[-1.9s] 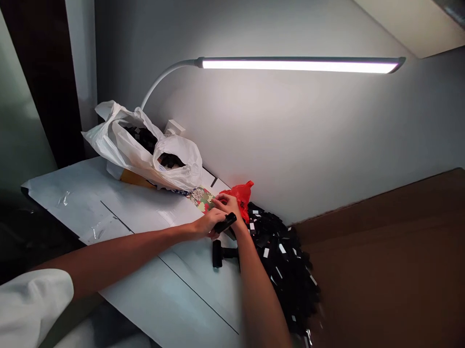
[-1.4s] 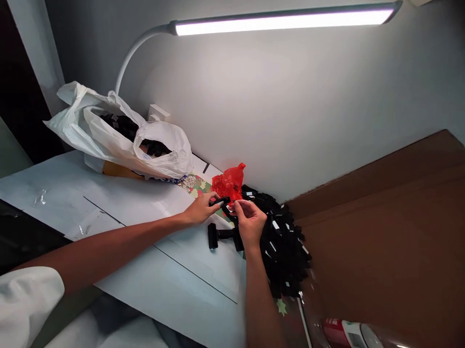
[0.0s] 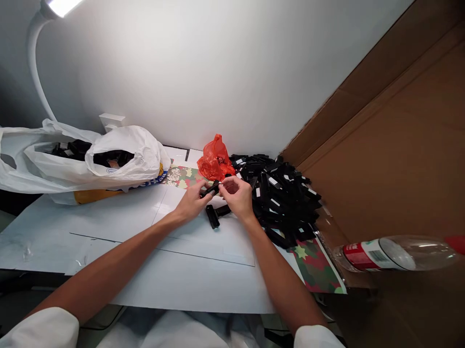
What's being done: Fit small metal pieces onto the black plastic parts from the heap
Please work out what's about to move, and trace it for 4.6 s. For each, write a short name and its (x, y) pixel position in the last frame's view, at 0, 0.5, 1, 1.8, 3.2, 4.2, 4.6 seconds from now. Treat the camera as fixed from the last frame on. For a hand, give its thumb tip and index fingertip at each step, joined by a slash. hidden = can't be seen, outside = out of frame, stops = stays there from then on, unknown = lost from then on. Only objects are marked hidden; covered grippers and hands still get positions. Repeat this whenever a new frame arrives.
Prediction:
left hand: (215, 193)/(210, 194) (212, 191)/(211, 191) (218, 189)/(213, 192) (220, 186)/(215, 194) (220, 187)/(215, 193) (220, 188)/(220, 195) (220, 188)/(218, 196)
right hand: (219, 184)/(221, 185) (219, 180)/(216, 184) (220, 180)/(215, 178) (216, 190)/(211, 183) stops

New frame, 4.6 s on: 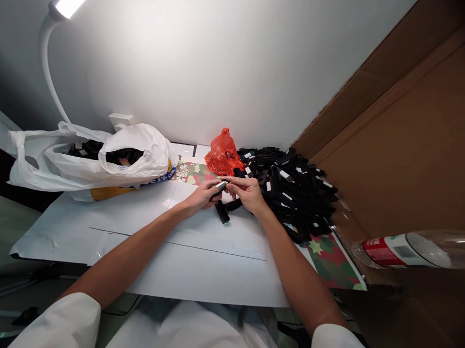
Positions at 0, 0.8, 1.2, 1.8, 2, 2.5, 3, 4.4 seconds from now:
black plastic part with white label: (219, 187) (220, 186) (221, 186) (220, 185) (218, 187) (224, 194) (224, 197) (243, 166)
left hand: (228, 182)/(227, 190) (229, 182)/(226, 192) (228, 182)/(226, 191) (228, 181)/(222, 192) (229, 182)/(222, 195) (235, 193)/(228, 205) (234, 194)/(231, 206) (208, 164)/(220, 178)
right hand: (226, 184)/(219, 177) (226, 184)/(219, 178) (226, 184)/(220, 179) (227, 183)/(221, 179) (242, 172)/(236, 193) (230, 184)/(238, 203) (231, 185)/(240, 201) (252, 165)/(251, 163)

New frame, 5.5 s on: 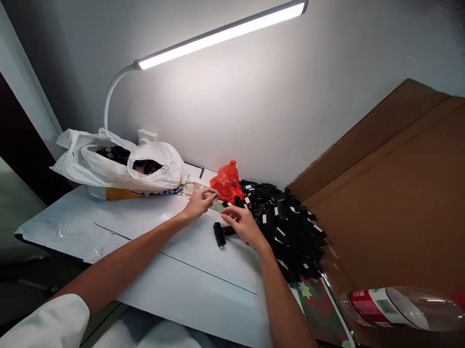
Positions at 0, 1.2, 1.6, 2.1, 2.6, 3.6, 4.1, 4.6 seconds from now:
black plastic part with white label: (219, 234) (214, 204) (216, 202) (213, 201) (212, 204) (217, 210) stops
left hand: (221, 196)/(218, 196) (218, 194)/(218, 201) (216, 193)/(214, 200) (215, 190)/(216, 201) (215, 190)/(213, 206) (226, 194)/(224, 208) stops
right hand: (222, 214)/(221, 215) (227, 205)/(226, 207) (222, 269)/(225, 269) (225, 268)/(226, 272) (228, 251)/(219, 248) (224, 209)/(224, 209) (221, 209)/(222, 209) (220, 209)/(221, 210)

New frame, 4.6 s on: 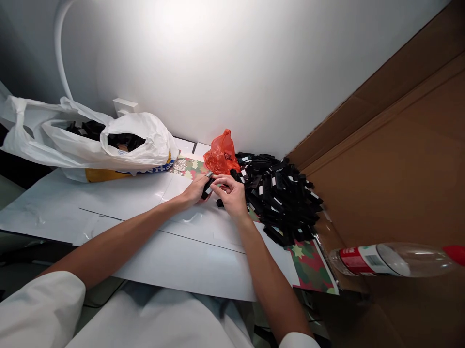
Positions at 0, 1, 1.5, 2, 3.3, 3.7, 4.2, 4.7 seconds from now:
black plastic part with white label: (208, 188) (211, 188) (196, 185) (193, 182) (208, 175) (213, 179) stops
left hand: (214, 171)/(217, 185) (218, 172)/(218, 187) (191, 162)/(200, 173) (191, 166)/(199, 175) (217, 170)/(210, 174) (223, 178)/(218, 178) stops
right hand: (210, 185)/(212, 185) (211, 184)/(220, 186) (228, 163)/(225, 163) (223, 163)/(220, 162) (222, 171)/(226, 168) (222, 170)/(222, 169) (219, 172)/(221, 171) (224, 168)/(219, 177)

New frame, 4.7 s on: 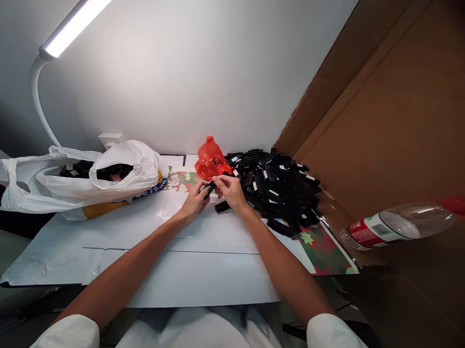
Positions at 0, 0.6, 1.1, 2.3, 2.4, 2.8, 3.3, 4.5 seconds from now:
left hand: (214, 186)/(208, 189) (216, 187)/(211, 188) (219, 187)/(216, 193) (218, 189)/(214, 191) (217, 190)/(212, 191) (216, 189)/(204, 192) (216, 188)/(204, 191) (222, 194)/(212, 196)
right hand: (213, 177)/(212, 186) (213, 178)/(211, 184) (213, 178)/(213, 184) (210, 184)/(205, 188) (210, 185)/(204, 189) (211, 183)/(206, 188) (215, 176)/(211, 183) (212, 186)/(227, 198)

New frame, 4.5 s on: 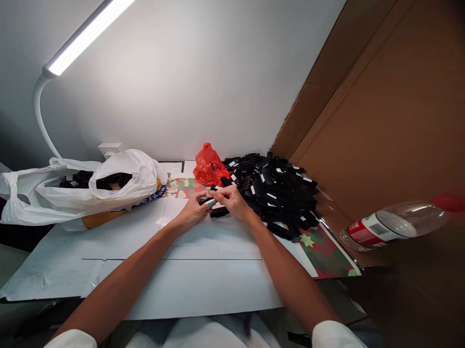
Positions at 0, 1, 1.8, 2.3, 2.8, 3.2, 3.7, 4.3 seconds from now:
black plastic part with white label: (208, 201) (204, 196) (206, 202) (196, 205) (198, 207) (199, 204) (199, 201) (203, 198)
left hand: (220, 199)/(211, 202) (212, 190)/(206, 191) (203, 205)/(202, 208) (194, 195)/(203, 207) (201, 199)/(203, 210) (200, 197)/(208, 206) (201, 195)/(205, 204) (206, 201)/(208, 207)
right hand: (211, 192)/(226, 203) (214, 187)/(224, 200) (209, 202)/(207, 206) unknown

